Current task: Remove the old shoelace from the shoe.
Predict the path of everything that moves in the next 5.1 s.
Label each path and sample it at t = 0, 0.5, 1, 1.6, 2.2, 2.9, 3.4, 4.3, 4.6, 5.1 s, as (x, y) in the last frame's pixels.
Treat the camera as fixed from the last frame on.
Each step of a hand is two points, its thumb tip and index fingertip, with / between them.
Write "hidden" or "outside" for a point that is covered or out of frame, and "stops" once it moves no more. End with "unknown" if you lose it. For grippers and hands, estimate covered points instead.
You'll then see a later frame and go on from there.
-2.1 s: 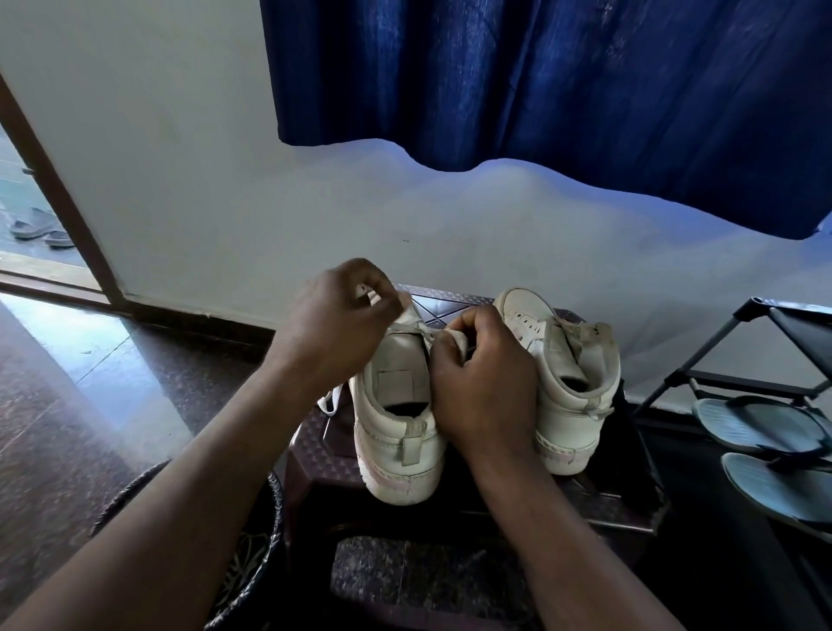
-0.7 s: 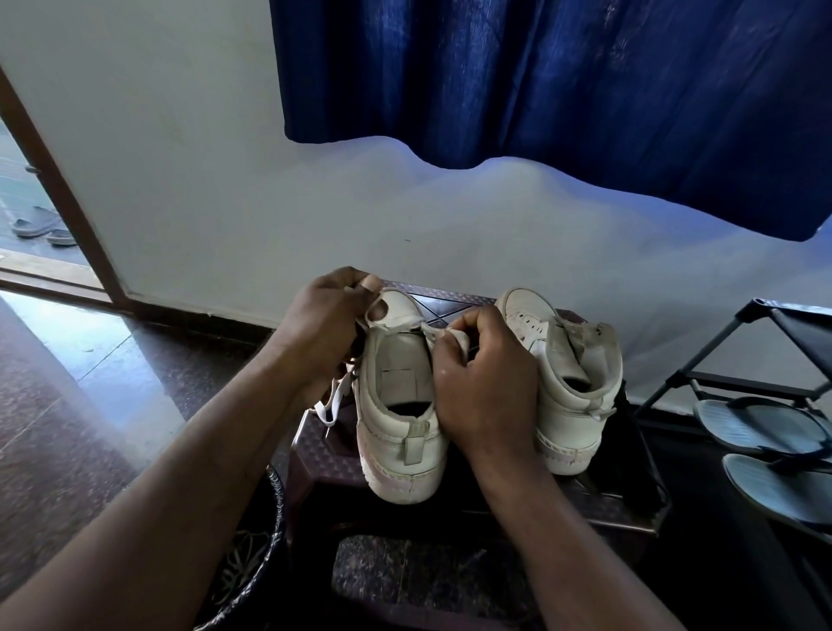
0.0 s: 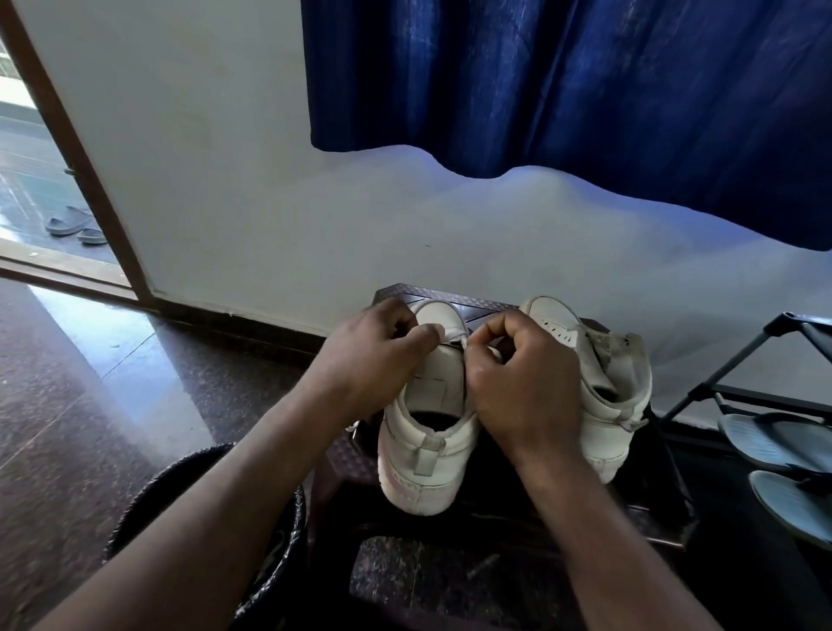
white shoelace: (452, 341) (436, 338) (468, 310) (448, 328) (476, 344) (483, 333) (514, 317) (504, 341) (480, 347) (504, 335)
left hand: (438, 322)/(415, 344) (412, 314)/(408, 334) (412, 319)/(411, 346) (409, 316)/(386, 355) (410, 316)/(387, 355) (410, 317)/(383, 355) (409, 317)/(385, 352) stops
right hand: (478, 342)/(479, 345) (441, 343)/(427, 317) (498, 299)/(492, 307) (468, 313)/(470, 332) (442, 334)/(455, 336) (446, 326)/(464, 315) (547, 282)/(537, 295) (520, 293)/(515, 304) (485, 311)/(493, 344) (521, 259)/(519, 315)

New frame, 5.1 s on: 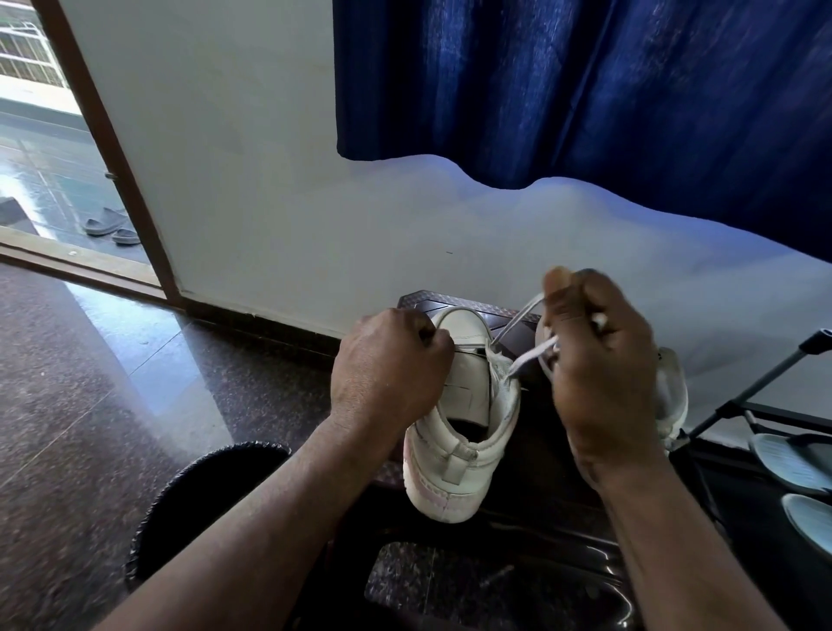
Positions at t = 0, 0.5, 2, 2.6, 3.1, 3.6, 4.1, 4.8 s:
white sneaker: (459, 422) (458, 422) (473, 423) (471, 440) (472, 451) stops
white shoelace: (536, 346) (510, 382) (541, 314) (512, 338) (515, 372) (547, 334) (524, 348) (520, 367)
left hand: (436, 327)/(419, 358) (436, 327)/(442, 338) (521, 298)/(531, 307) (522, 349)/(523, 349) (514, 375)/(498, 350) (500, 379)/(489, 339) (497, 380)/(484, 350) (495, 376)/(487, 351)
right hand: (555, 271)/(550, 327) (531, 352)/(536, 365) (618, 303)/(604, 336) (571, 345)/(556, 334) (573, 363)/(578, 366) (624, 291)/(609, 298) (567, 318)/(561, 340) (553, 362)/(546, 379)

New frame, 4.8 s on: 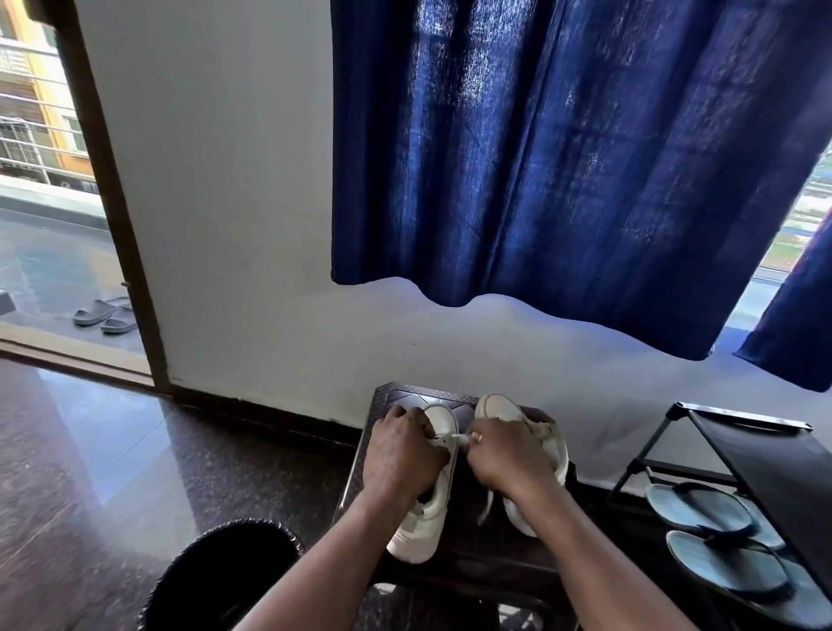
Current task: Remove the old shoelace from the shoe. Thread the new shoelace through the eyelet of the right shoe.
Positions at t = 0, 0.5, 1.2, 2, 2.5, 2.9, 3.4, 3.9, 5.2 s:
white sneaker: (428, 501) (427, 496) (417, 481) (417, 481) (417, 481) (417, 481) (417, 481) (417, 481) (426, 443)
white sneaker: (533, 462) (533, 462) (533, 462) (533, 462) (533, 462) (533, 462) (533, 462) (533, 462) (496, 465)
white shoelace: (465, 441) (487, 411) (376, 407) (273, 458) (271, 495) (268, 508) (242, 629) (242, 629) hidden
left hand: (440, 450)/(435, 432) (446, 433)/(439, 418) (357, 442)/(350, 441) (225, 487)/(237, 474) (227, 500)/(231, 494) (215, 509)/(224, 505) (203, 526)/(214, 509) (290, 482)/(297, 484) (432, 481)/(434, 451)
right hand: (474, 439)/(472, 450) (488, 370)/(477, 384) (368, 405)/(365, 424) (241, 483)/(224, 486) (239, 516)/(212, 517) (240, 502)/(237, 493) (239, 514)/(235, 508) (301, 469)/(304, 468) (472, 496)/(473, 466)

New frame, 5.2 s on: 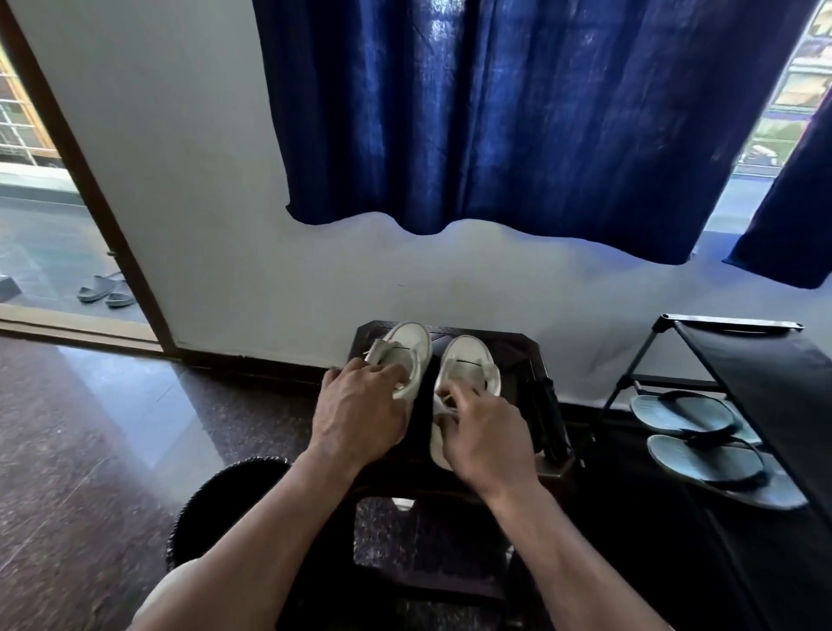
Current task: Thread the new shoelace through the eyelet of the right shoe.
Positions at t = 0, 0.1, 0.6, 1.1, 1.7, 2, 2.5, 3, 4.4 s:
white sneaker: (465, 384) (462, 387) (471, 384) (458, 418) (458, 429) (457, 430) (457, 430) (455, 432) (465, 439)
black shoelace: (551, 416) (551, 416) (551, 416) (555, 386) (561, 374) (621, 383) (606, 391) (505, 380) (522, 386)
left hand: (400, 402)/(403, 375) (399, 403)/(401, 378) (401, 406)/(409, 373) (504, 353)/(462, 377) (506, 373)/(483, 382) (491, 369)/(480, 383) (493, 370)/(487, 384) (484, 374)/(493, 376) (491, 377)/(506, 384)
right hand: (438, 411)/(439, 385) (436, 415)/(434, 388) (446, 417)/(463, 407) (558, 391)/(562, 390) (561, 364)/(559, 367) (650, 341)/(653, 344) (602, 367)/(605, 360) (507, 381)/(508, 380) (513, 388)/(514, 386)

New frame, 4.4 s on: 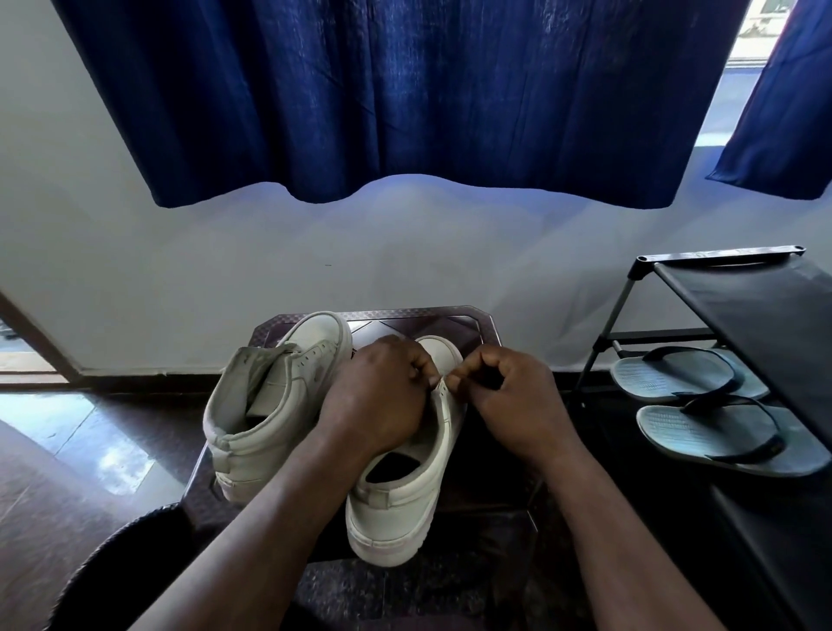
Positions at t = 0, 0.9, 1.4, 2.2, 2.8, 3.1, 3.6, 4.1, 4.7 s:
black shoelace: (465, 380) (429, 364) (423, 356) (414, 367) (408, 368) (408, 367) (411, 370) stops
left hand: (419, 375)/(438, 385) (416, 399)/(408, 381) (378, 379)/(400, 375) (381, 378)/(407, 372) (389, 371)/(404, 373) (392, 378)/(406, 374) (391, 360)/(400, 368) (379, 353)/(389, 359) (279, 292)/(302, 273)
right hand: (453, 384)/(452, 384) (435, 368)/(435, 370) (428, 353)/(424, 358) (416, 365)/(425, 387) (406, 365)/(414, 374) (407, 364)/(418, 374) (418, 355)/(411, 358) stops

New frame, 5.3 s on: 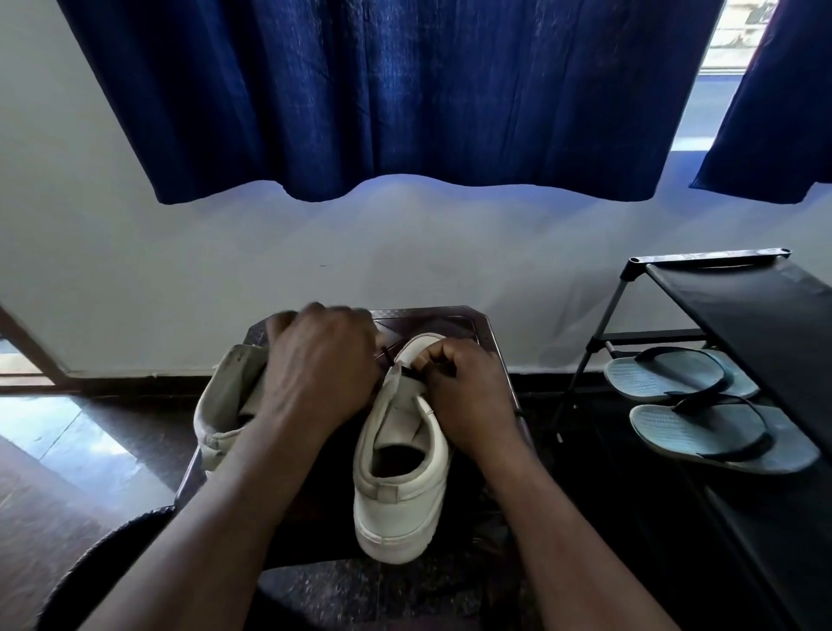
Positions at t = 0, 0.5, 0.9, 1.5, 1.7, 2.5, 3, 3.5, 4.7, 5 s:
black shoelace: (400, 368) (405, 369) (368, 339) (401, 370) (347, 327) (372, 350) (418, 374) (419, 375) (397, 370) (370, 359)
left hand: (369, 337)/(367, 343) (382, 340)/(391, 321) (308, 332)/(320, 319) (379, 362)/(376, 356) (269, 306)/(289, 294) (316, 345)/(331, 334) (396, 357)/(395, 352) (388, 355)/(374, 353) (393, 353)/(387, 354) (315, 343)/(321, 335)
right hand: (425, 365)/(407, 357) (419, 358)/(410, 362) (422, 360)/(413, 363) (424, 363)/(409, 358) (418, 356)/(410, 359) (418, 361)/(409, 366) (443, 361)/(469, 380) (446, 332)/(469, 386) (405, 363)/(420, 358) (402, 382)/(417, 388)

